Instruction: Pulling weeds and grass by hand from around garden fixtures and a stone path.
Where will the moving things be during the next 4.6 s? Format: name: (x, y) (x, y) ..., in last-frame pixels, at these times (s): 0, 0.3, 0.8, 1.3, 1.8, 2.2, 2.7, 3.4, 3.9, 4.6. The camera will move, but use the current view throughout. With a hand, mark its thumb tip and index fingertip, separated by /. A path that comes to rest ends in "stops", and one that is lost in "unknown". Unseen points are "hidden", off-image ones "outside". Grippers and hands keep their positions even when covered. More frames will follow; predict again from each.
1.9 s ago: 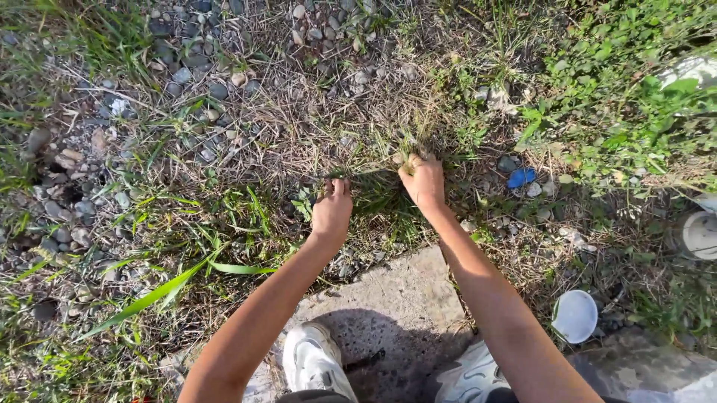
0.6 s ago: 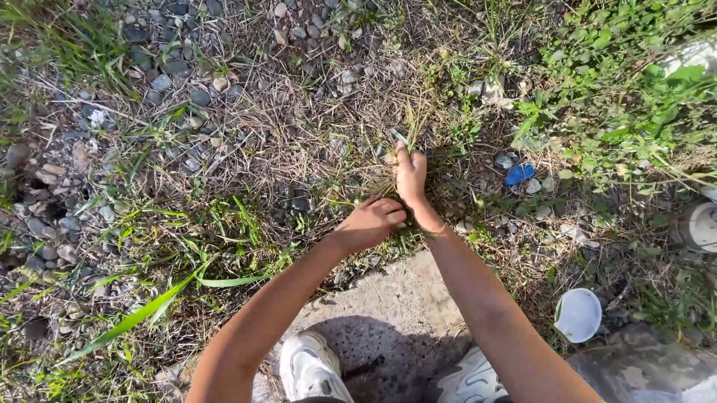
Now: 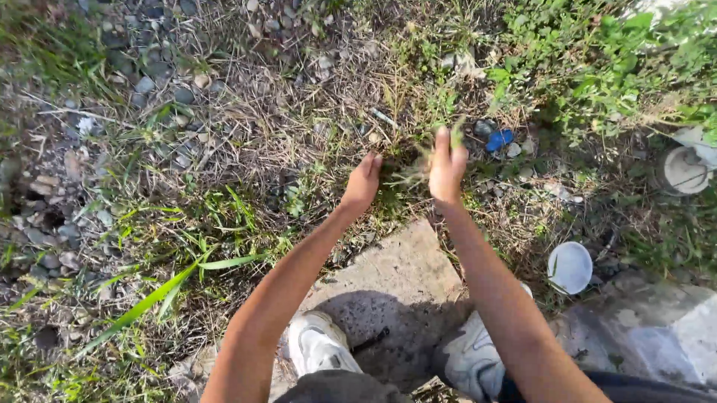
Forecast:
bunch of thin green grass: (439, 146) (442, 105) (422, 116) stops
leafy weed clump with roots: (394, 188) (394, 188) (394, 188) (381, 187) (376, 193) (371, 199) (363, 177) (366, 200) (369, 152) (297, 161)
left hand: (386, 158)/(384, 153) (395, 170)/(390, 166) (371, 193)/(367, 168) (379, 193)/(374, 198) (374, 193)/(370, 204) (376, 192)/(375, 201) (365, 182)/(367, 193) (371, 201)/(377, 217) (366, 149)/(379, 150) (299, 135)/(289, 140)
right hand: (442, 131)/(441, 134) (418, 125)/(423, 95) (391, 159)/(399, 146) (396, 155)/(403, 168) (393, 145)/(383, 129) (364, 164)/(363, 164) (362, 170)/(356, 158) (362, 184)/(360, 179) (381, 108)/(370, 111) (348, 132)/(340, 130)

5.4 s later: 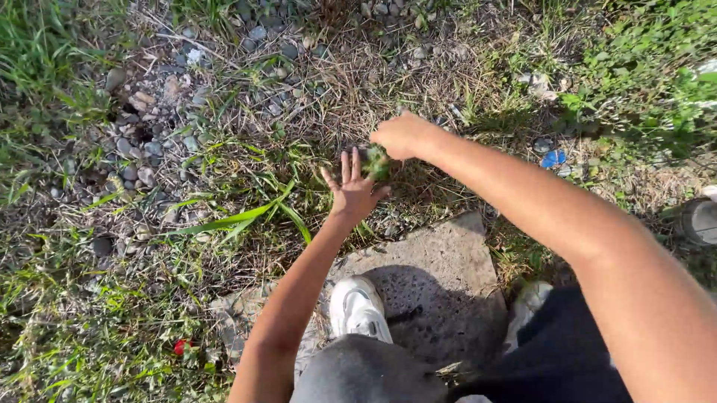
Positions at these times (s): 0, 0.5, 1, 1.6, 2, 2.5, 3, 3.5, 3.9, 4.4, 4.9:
bunch of thin green grass: (498, 118) (498, 118) (498, 118) (498, 118) (498, 118) (498, 118) (498, 118) (498, 118) (498, 118) (498, 118) (489, 130)
small green weed sprig: hidden hidden (407, 149) (403, 155) (407, 94) hidden hidden hidden hidden hidden hidden
tuft of dry grass stems: hidden hidden hidden hidden hidden (406, 170) (503, 102) hidden hidden hidden hidden
tuft of dry grass stems: hidden hidden hidden hidden hidden hidden hidden hidden (412, 177) (428, 141) hidden
left hand: (393, 188)/(383, 157) (397, 186)/(410, 171) (400, 168)/(408, 161) (383, 142)/(390, 145) (415, 107)/(402, 69) (386, 153)/(367, 135) (418, 142)/(416, 125) (395, 168)/(385, 167) (416, 169)/(409, 171) (411, 173)/(404, 163) (428, 174)/(418, 162)
right hand: (389, 145)/(372, 144) (485, 152)/(478, 153) (450, 144)/(439, 139) (412, 167)/(404, 166) (413, 155)/(399, 145) (405, 179)/(414, 180) (504, 96)/(511, 119) (435, 170)/(442, 157) (424, 172)/(427, 180) (428, 132)/(439, 152) (491, 152)/(509, 165)

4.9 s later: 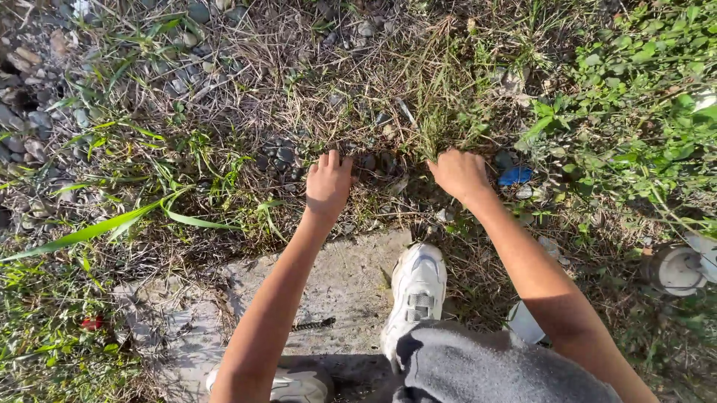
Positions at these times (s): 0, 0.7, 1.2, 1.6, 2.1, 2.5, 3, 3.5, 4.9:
bunch of thin green grass: (439, 134) (470, 55) (427, 38) stops
tuft of long grass blades: hidden hidden (530, 26) (530, 26) (530, 26) (551, 17) (540, 6) (549, 0) (529, 37)
left hand: (356, 180)/(347, 165) (394, 180)/(385, 169) (404, 171)/(392, 174) (397, 173)/(390, 171) (432, 147)/(426, 125) (506, 80)/(513, 39) (501, 80)/(514, 33) (455, 96)/(448, 97) (435, 107)/(434, 97)
right hand: (427, 165)/(447, 183) (461, 80)/(493, 46) (419, 150)/(420, 167) (450, 136)/(445, 151) (521, 28)/(548, 34) (519, 31)/(525, 38) (514, 43)/(511, 57) (535, 32)/(541, 31) (518, 49)/(512, 73)

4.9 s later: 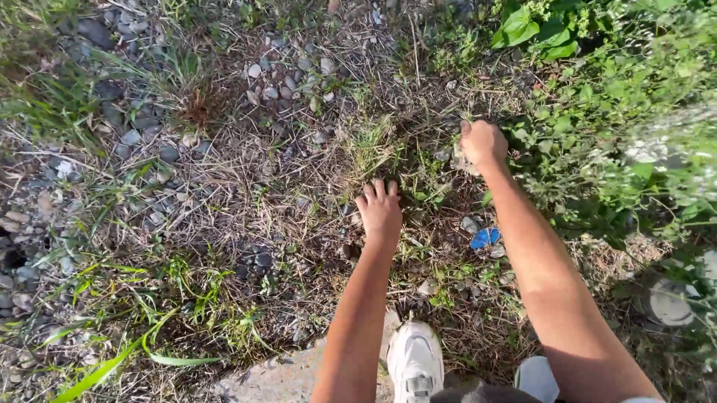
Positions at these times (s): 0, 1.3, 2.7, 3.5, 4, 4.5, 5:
tuft of long grass blades: (467, 118) (471, 123) (460, 136) hidden hidden hidden hidden
left hand: (393, 197)/(392, 185) (394, 198)/(391, 181) (469, 172)/(460, 142) (431, 171)/(433, 115) (460, 147)/(471, 119) (465, 129)/(461, 114) (468, 138)/(467, 144)
right hand: (461, 127)/(462, 146) (463, 133)/(458, 151) (480, 127)/(463, 145) (471, 179)/(472, 202) (470, 167)/(501, 147) (497, 147)/(507, 135) (493, 116)/(500, 107)

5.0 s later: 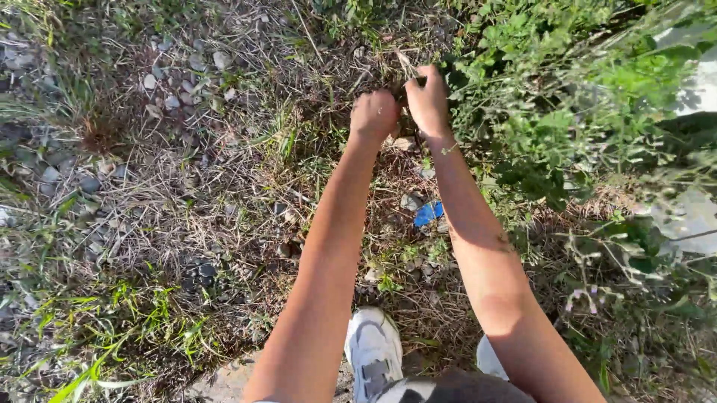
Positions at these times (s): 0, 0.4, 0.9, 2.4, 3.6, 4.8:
left hand: (388, 111)/(391, 118) (388, 111)/(386, 119) (343, 140)/(331, 93) (224, 210)/(176, 190) (341, 183)/(335, 136) (340, 181)/(330, 133)
right hand: (409, 82)/(419, 69) (396, 82)/(408, 67) (381, 95)/(388, 82) (335, 14)/(335, 19) (343, 48)/(351, 53) (302, 24)/outside

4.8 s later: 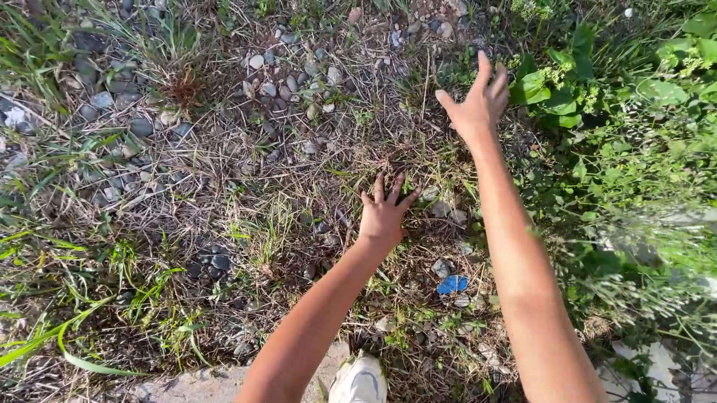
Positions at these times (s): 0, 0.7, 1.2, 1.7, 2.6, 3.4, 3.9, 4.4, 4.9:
handful of dry and green grass: (406, 170) (406, 170) (378, 191) (336, 216) hidden hidden hidden hidden hidden
wisp of yellowish grass stalks: hidden hidden hidden (434, 163) (414, 204) hidden hidden hidden hidden
left hand: (410, 233)/(418, 188) (402, 229)/(416, 186) (389, 231)/(398, 215) (375, 235)/(369, 228) (84, 265)/(106, 215) outside outside outside outside
right hand: (439, 93)/(482, 53) (455, 129)/(447, 144) (423, 185)/(430, 169) (418, 177)/(422, 169) (388, 230)/(407, 207) outside outside outside outside

